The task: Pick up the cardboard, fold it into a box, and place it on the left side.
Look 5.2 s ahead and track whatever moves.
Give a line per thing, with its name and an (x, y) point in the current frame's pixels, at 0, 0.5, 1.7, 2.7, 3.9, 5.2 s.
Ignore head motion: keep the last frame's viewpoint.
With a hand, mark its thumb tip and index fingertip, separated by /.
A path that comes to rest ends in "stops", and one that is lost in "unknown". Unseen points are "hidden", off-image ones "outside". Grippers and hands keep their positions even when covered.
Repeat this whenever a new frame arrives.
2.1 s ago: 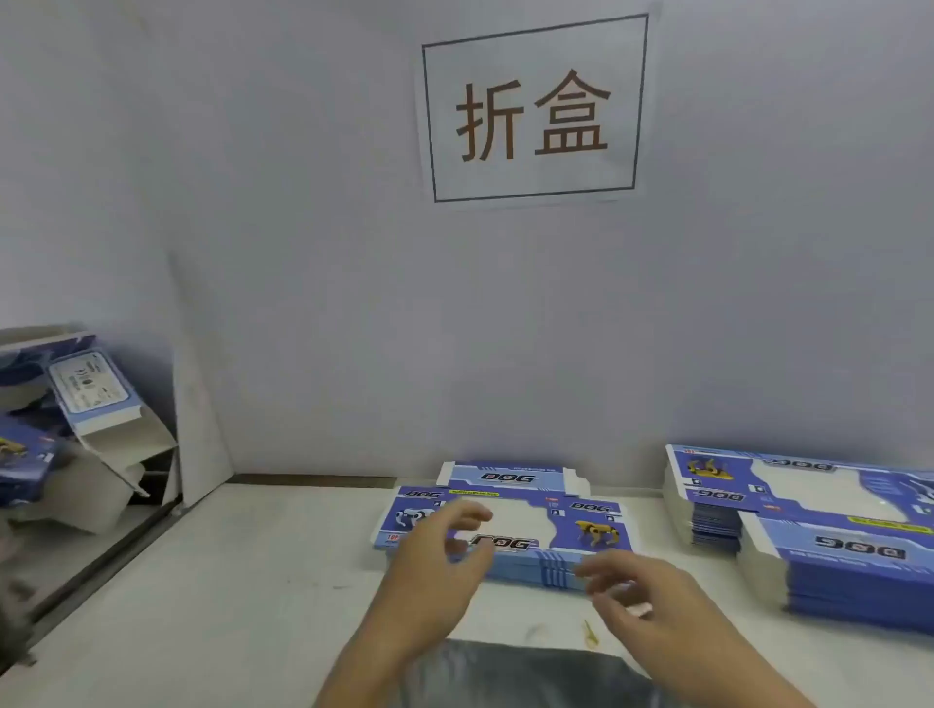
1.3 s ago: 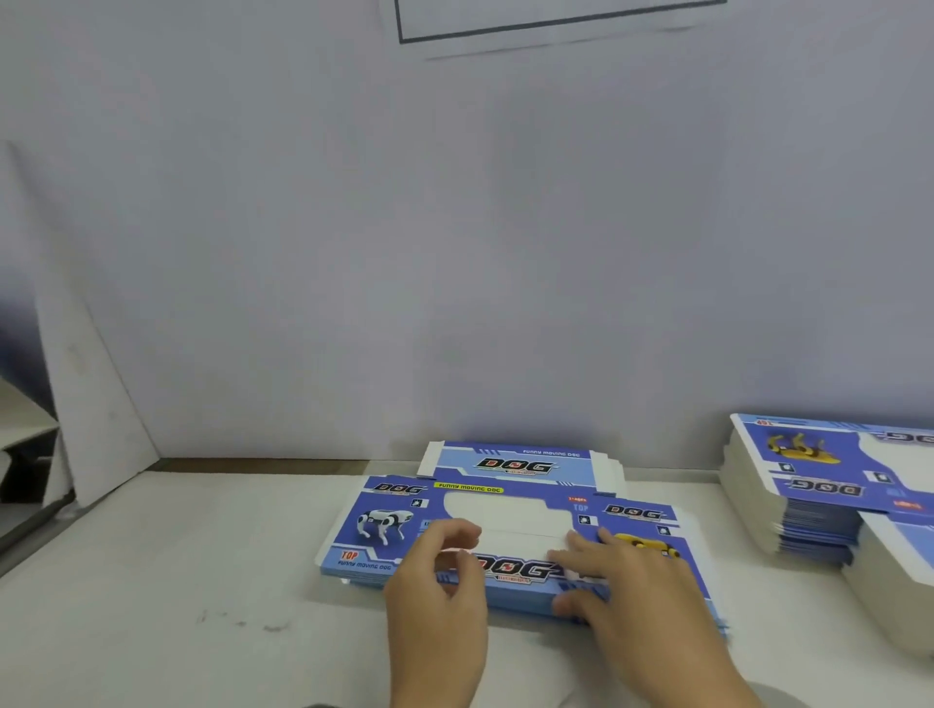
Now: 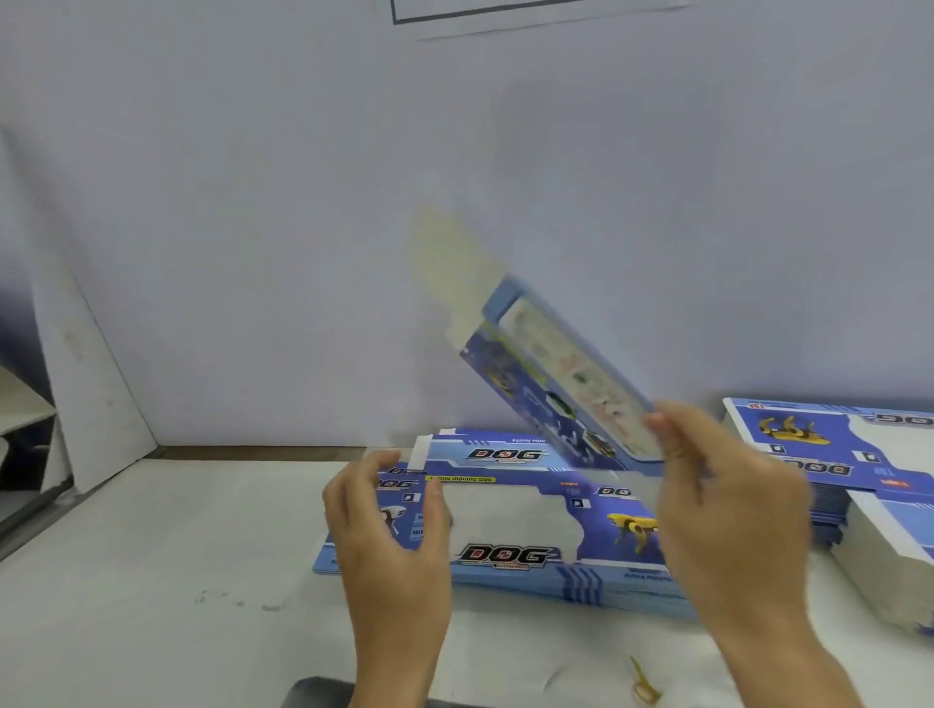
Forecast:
blue DOG cardboard box: (555, 380) (523, 407) (524, 466) (577, 486) (574, 515) (550, 506)
left hand: (437, 482)/(401, 447) (447, 431)/(435, 408) (474, 397)/(429, 340) (531, 393)/(478, 288) (504, 383)/(505, 354) (484, 380)/(499, 348)
right hand: (665, 418)/(648, 416) (679, 409)/(646, 392) (595, 469)/(569, 405) (612, 417)/(635, 305) (632, 441)/(606, 367) (662, 401)/(632, 346)

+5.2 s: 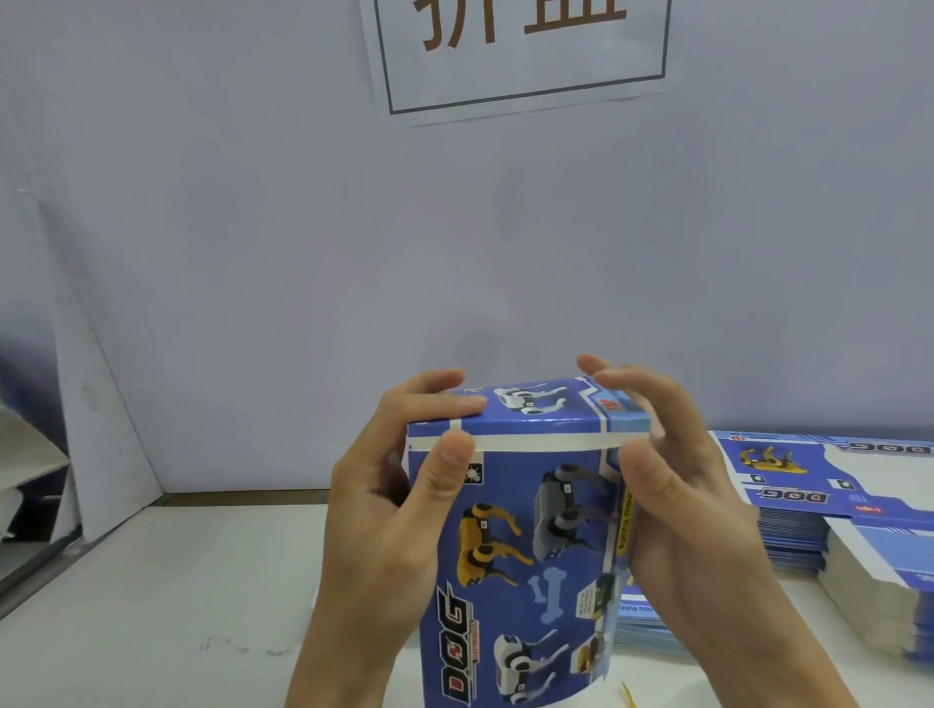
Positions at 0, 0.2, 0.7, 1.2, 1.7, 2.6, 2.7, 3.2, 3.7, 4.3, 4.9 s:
blue DOG cardboard box: (525, 533) (527, 531) (477, 516) (404, 419) (574, 507) (534, 579) (537, 585) (536, 585) (536, 583) (540, 580) (652, 570)
left hand: (465, 429)/(481, 399) (491, 443)/(482, 378) (407, 394)/(381, 384) (267, 439)/(279, 470) (452, 419)/(423, 389) (511, 477)/(496, 463) (472, 458)/(488, 479) (457, 466)/(467, 459) (475, 486)/(481, 454) (484, 479)/(480, 446) (515, 592)/(532, 501)
right hand: (618, 440)/(594, 394) (591, 433)/(578, 409) (599, 405)/(615, 353) (431, 477)/(457, 500) (596, 459)/(611, 393) (589, 449)/(550, 478) (578, 451)/(558, 497) (598, 466)/(572, 466) (579, 498)/(553, 460) (569, 519)/(564, 444) (805, 498)/(758, 458)

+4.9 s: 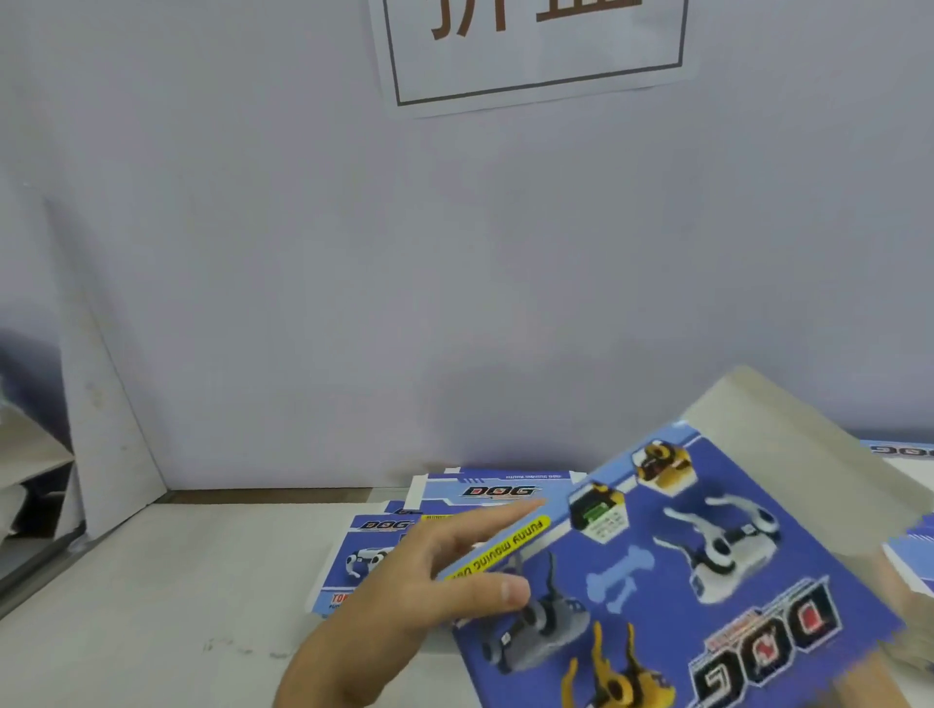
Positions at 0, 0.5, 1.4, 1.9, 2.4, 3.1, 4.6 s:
blue DOG cardboard box: (679, 584) (60, 504) stops
blue DOG cardboard box: (438, 518) (438, 518) (536, 443) (585, 455) (574, 470) (536, 440) (548, 522)
left hand: (528, 601)/(544, 505) (540, 540)/(515, 472) (526, 476)/(535, 452) (481, 447)/(414, 385) (622, 535)/(566, 431) (532, 434)/(484, 415) (522, 433)/(434, 339)
right hand: (828, 504)/(778, 462) (723, 485)/(680, 459) (537, 474)/(528, 451) (664, 443)/(641, 410) (587, 434)/(578, 388) (551, 443)/(564, 365) (600, 431)/(649, 319)

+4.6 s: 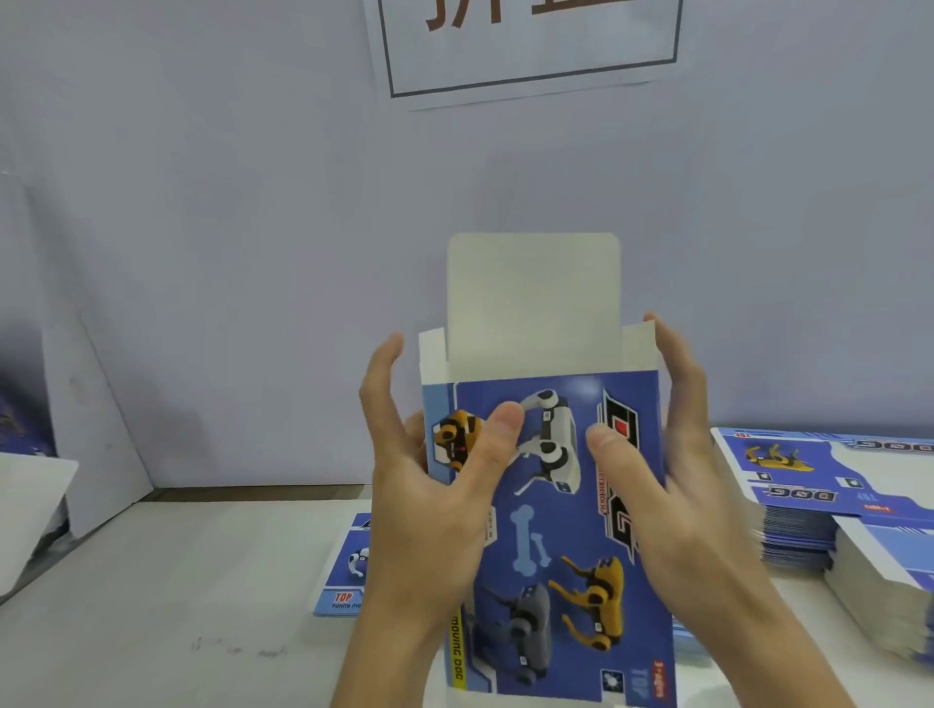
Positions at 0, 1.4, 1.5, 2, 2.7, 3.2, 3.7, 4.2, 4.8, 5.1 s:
blue DOG cardboard box: (547, 511) (550, 532) (550, 533) (553, 532) (553, 538) (549, 537) (549, 533) (421, 386) (555, 424) (544, 475)
left hand: (518, 424)/(429, 331) (487, 439)/(477, 403) (488, 432)/(489, 393) (493, 398)/(484, 397) (495, 425)/(500, 410) (505, 441)/(510, 403) (553, 481)/(498, 365) (320, 402)/(314, 424) (497, 443)/(436, 411) (487, 448)/(446, 375)
right hand: (596, 424)/(644, 312) (596, 423)/(583, 410) (611, 446)/(579, 410) (620, 423)/(595, 395) (612, 430)/(594, 419) (607, 423)/(586, 418) (593, 420)/(587, 377) (539, 444)/(528, 503) (570, 451)/(613, 402) (585, 507)/(597, 412)

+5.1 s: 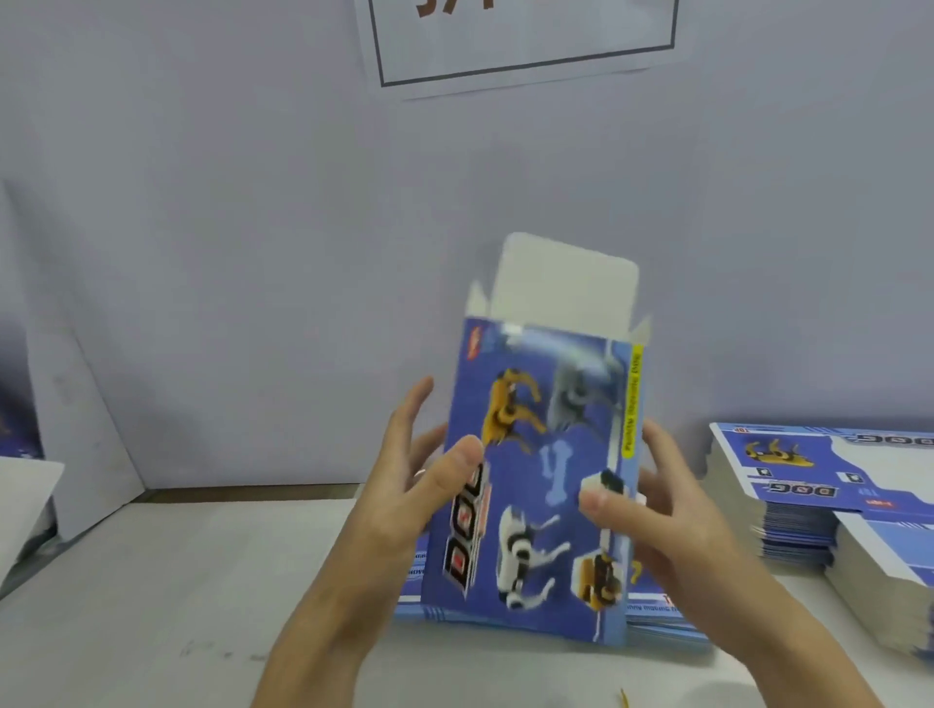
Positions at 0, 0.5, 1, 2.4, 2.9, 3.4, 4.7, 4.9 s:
blue DOG cardboard box: (540, 474) (562, 559) (543, 579) (534, 580) (622, 514) (434, 337) (182, 597) (182, 597)
blue DOG cardboard box: (413, 577) (413, 577) (413, 577) (413, 577) (413, 577) (413, 577) (530, 405) (589, 430)
left hand: (479, 447)/(438, 372) (535, 467)/(505, 405) (467, 441)/(495, 476) (483, 472)/(481, 433) (565, 585)/(536, 471) (372, 439)/(392, 389) (468, 459)/(477, 438) (578, 510)/(596, 464)
right hand: (582, 507)/(594, 409) (585, 447)/(611, 380) (579, 439)/(548, 454) (573, 481)/(569, 434) (751, 424)/(724, 417) (763, 497)/(717, 453) (547, 462)/(550, 432) (555, 444)/(542, 438)

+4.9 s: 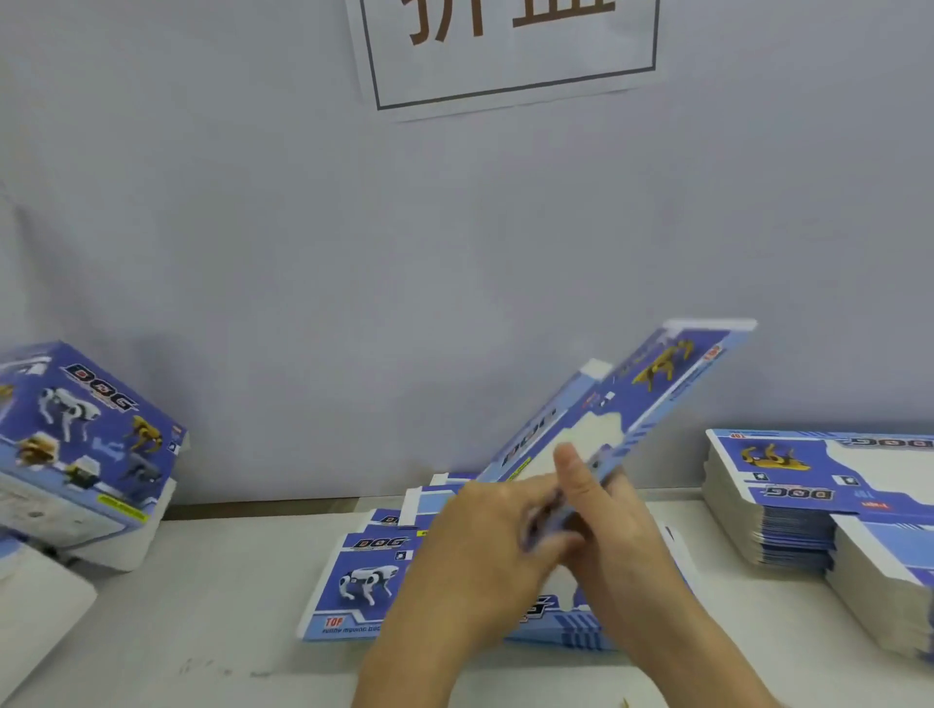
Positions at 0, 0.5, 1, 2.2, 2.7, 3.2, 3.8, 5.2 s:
blue DOG cardboard box: (584, 435) (592, 441) (583, 459) (602, 460) (577, 479) (559, 512) (565, 518) (557, 526)
left hand: (575, 515)/(591, 468) (478, 436)/(442, 378) (587, 509)/(522, 410) (488, 443)/(514, 396) (561, 481)/(470, 361) (529, 429)/(427, 320) (477, 389)/(496, 403) (467, 419)/(459, 341)
right hand: (549, 448)/(538, 444) (649, 436)/(633, 410) (618, 437)/(606, 424) (746, 454)/(596, 393) (614, 421)/(653, 332) (569, 464)/(627, 342) (640, 377)/(590, 395) (609, 426)/(554, 404)

